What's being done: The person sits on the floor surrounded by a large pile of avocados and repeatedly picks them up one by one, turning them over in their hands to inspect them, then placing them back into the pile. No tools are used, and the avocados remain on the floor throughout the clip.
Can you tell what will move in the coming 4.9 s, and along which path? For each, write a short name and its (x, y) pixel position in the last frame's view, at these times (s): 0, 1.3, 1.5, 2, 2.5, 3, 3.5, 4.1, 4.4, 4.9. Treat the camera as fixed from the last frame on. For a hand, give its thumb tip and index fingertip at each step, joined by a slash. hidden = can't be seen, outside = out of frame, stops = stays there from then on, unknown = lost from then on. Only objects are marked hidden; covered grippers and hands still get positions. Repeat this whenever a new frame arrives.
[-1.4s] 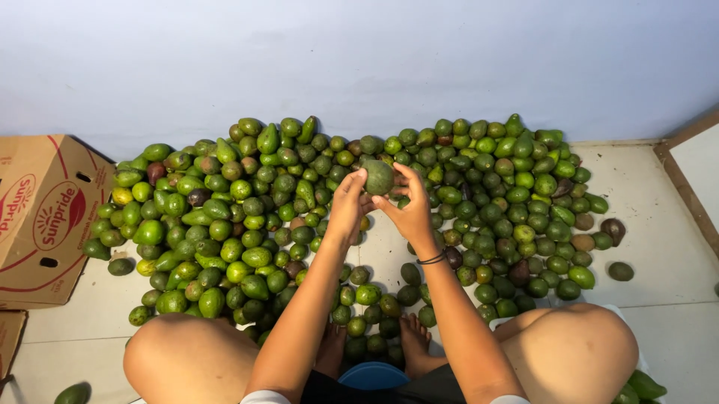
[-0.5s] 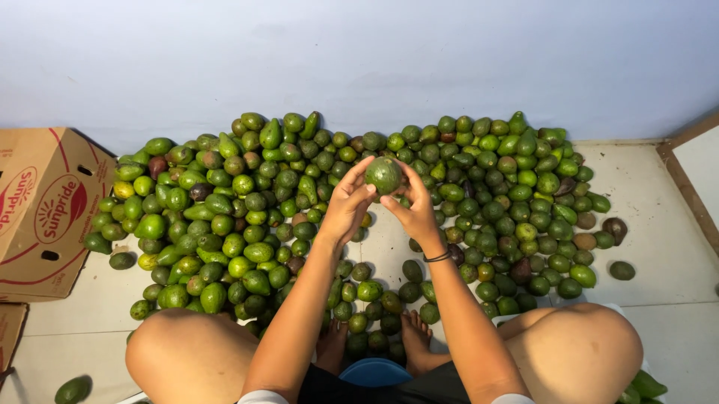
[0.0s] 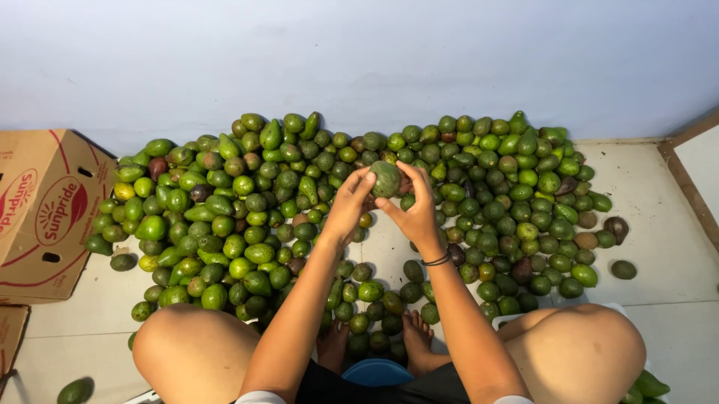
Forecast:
round dark green avocado: (384, 178) (386, 174) (383, 174) (388, 179) (384, 180) (214, 308) hidden hidden hidden hidden
round speckled green avocado: (304, 231) (304, 231) (304, 231) (304, 231) (304, 231) (304, 231) (304, 231) (304, 231) (304, 225) (304, 216)
left hand: (374, 174)/(379, 165) (385, 189)/(377, 157) (384, 190)/(378, 157) (383, 194)/(389, 164) (381, 184)/(378, 159) (230, 307)/(211, 286) outside (172, 285)/(143, 284) (306, 225)/(297, 217) (313, 216)/(302, 214)
right hand: (376, 197)/(397, 163) (380, 190)/(394, 158) (382, 192)/(393, 157) (385, 194)/(390, 162) (390, 194)/(398, 160) (383, 205)/(377, 184) (372, 207)/(367, 194) (374, 203)/(370, 193) (362, 215)/(360, 208) (361, 213)/(360, 206)

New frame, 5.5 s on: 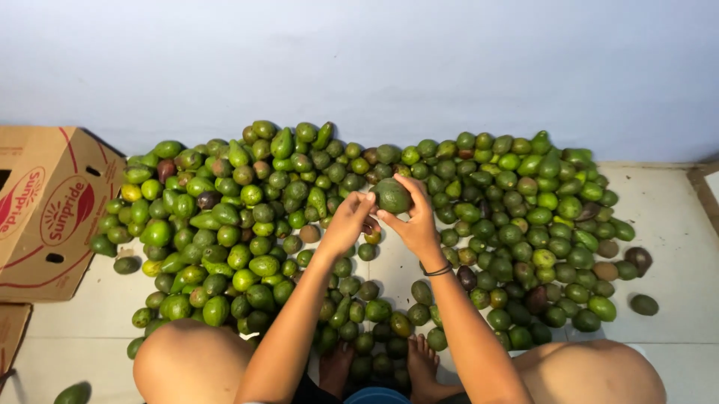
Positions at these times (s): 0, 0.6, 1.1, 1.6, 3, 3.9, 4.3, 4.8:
round speckled green avocado: (391, 196) (393, 212) (390, 212) (387, 213) (405, 209) (413, 198) (418, 190) (412, 194)
left hand: (371, 195)/(373, 205) (387, 224)/(384, 196) (386, 221)/(381, 202) (392, 235)/(383, 194) (413, 223)/(399, 198) (406, 206)/(398, 186) (416, 209)/(406, 176) (405, 192)/(404, 182)
right hand: (377, 214)/(396, 176) (388, 230)/(404, 194) (390, 230)/(401, 196) (390, 237)/(405, 196) (396, 232)/(419, 191) (410, 221)/(425, 180) (413, 210)/(430, 173) (403, 209)/(433, 181)

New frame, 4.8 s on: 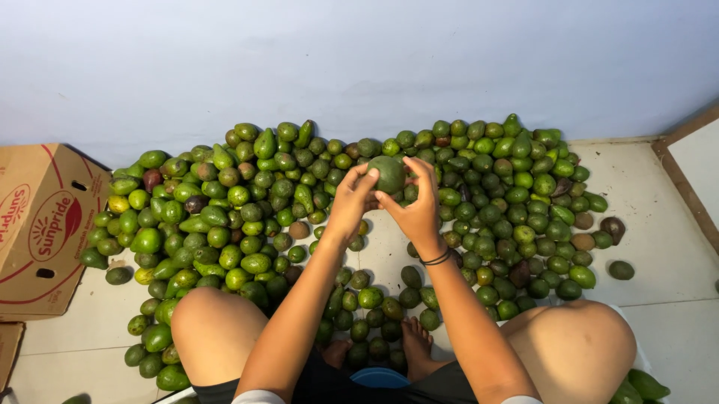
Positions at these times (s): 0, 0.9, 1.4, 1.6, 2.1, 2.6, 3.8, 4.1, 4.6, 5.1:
round speckled green avocado: (386, 175) (358, 194) (149, 346) hidden hidden hidden hidden hidden hidden hidden
pear-shaped green avocado: hidden hidden hidden hidden hidden hidden (373, 174) (388, 181) (373, 184) (381, 193)
left hand: (379, 172)/(379, 165) (371, 211)/(357, 161) (159, 338)/(154, 331) unknown
right hand: (378, 188)/(403, 159) (361, 202)/(369, 176) (385, 203)/(395, 180) (382, 203)/(390, 183) (379, 203)/(385, 186) (385, 201)/(391, 189) (387, 194)/(391, 176) (384, 198)/(400, 173) (370, 204)/(384, 171) (375, 211)/(384, 180)

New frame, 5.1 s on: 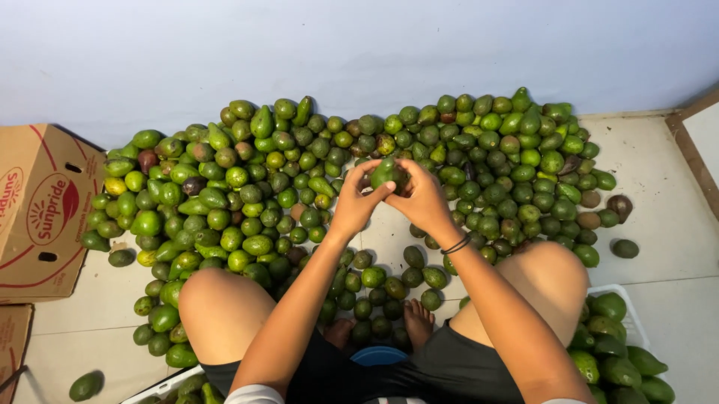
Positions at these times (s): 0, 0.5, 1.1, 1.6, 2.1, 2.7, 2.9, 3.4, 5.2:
pear-shaped green avocado: (388, 176) (381, 176) (380, 171) (376, 167) (375, 164) (375, 169) (380, 167) (382, 168) hidden
left hand: (392, 186)/(379, 162) (380, 173)/(374, 164) (377, 164)/(378, 165) (380, 162)/(376, 162) (381, 179)/(369, 145) (381, 187)/(374, 159) (382, 187)/(371, 157) (365, 166)/(380, 173) unknown
right hand: (381, 196)/(390, 163) (374, 196)/(390, 163) (371, 191)/(391, 157) (376, 182)/(376, 160) (371, 186)/(386, 148) (393, 161)/(378, 153) (389, 164)/(383, 144) (377, 186)/(395, 167) (378, 183)/(381, 188)

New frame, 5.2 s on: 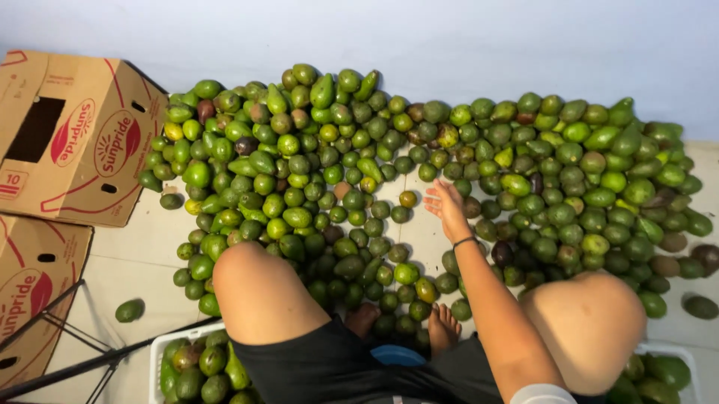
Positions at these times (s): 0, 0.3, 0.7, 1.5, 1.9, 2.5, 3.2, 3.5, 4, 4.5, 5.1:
yellow-green avocado: (367, 185) (367, 185) (367, 185) (381, 180) (388, 177) (444, 178) (452, 203) (453, 208) (444, 210) (443, 207) (451, 203)
right hand: (436, 178)/(437, 183) (431, 186)/(433, 191) (418, 191)/(421, 196) (424, 198)/(423, 203) (415, 183)/(419, 178) (433, 183)/(453, 153) (436, 218)/(473, 184) (439, 227)/(466, 184) (438, 231)/(461, 186) (433, 226)/(459, 188) (440, 206)/(452, 183)

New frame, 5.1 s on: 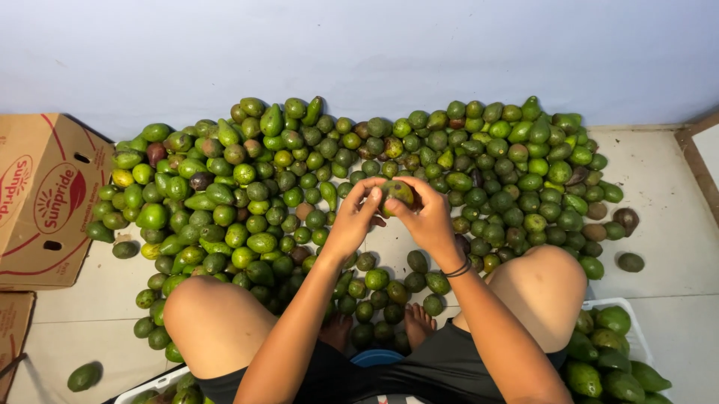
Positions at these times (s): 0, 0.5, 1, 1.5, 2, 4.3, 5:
left hand: (379, 190)/(385, 181) (376, 187)/(381, 191) (377, 197)/(380, 184) (371, 188)/(387, 196) (375, 197)/(381, 198) (210, 401)/(197, 402) (321, 231)/(323, 216)
right hand: (387, 200)/(395, 180) (393, 205)/(397, 175) (386, 208)/(394, 181) (397, 209)/(398, 173) (383, 224)/(386, 186) (418, 214)/(409, 195) (415, 211)/(408, 194)

